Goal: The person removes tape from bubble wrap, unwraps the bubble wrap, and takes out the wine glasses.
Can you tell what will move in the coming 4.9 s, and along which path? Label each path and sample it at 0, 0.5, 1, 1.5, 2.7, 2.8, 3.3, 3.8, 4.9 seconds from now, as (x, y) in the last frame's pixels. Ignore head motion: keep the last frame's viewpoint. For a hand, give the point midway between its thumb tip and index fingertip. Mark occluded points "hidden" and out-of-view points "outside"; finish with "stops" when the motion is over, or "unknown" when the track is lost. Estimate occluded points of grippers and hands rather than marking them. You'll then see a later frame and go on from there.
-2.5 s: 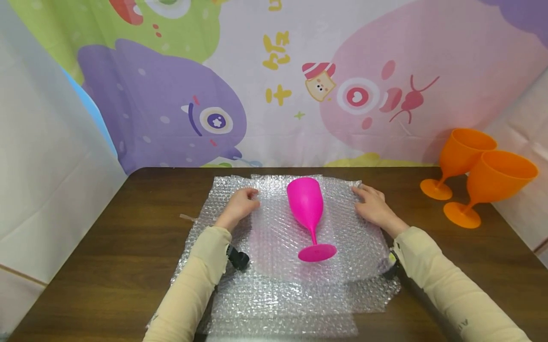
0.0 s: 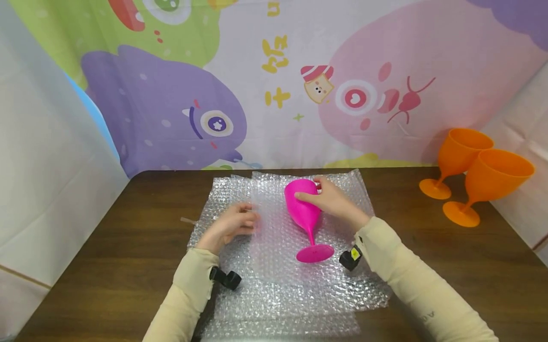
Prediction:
pink plastic wine glass: (305, 212) (304, 211) (305, 211) (312, 209) (343, 196) (345, 194) (363, 186) (381, 177) (435, 179)
right hand: (301, 186) (295, 192) (299, 190) (307, 187) (343, 172) (345, 171) (366, 165) (383, 161) (434, 163)

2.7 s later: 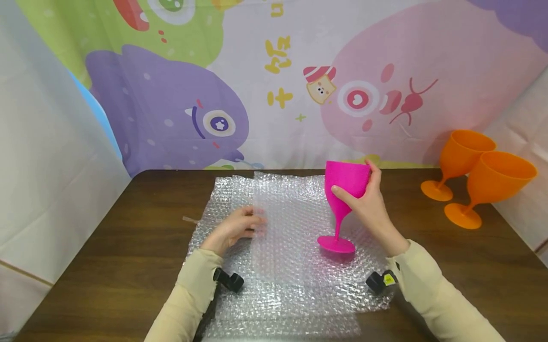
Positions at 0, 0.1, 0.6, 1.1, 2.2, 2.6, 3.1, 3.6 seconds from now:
pink plastic wine glass: (344, 197) (347, 195) (364, 187) (383, 179) (437, 180) (457, 190) (477, 197) (501, 203)
right hand: (344, 172) (347, 172) (368, 166) (385, 162) (436, 164) (454, 174) (472, 181) (500, 187)

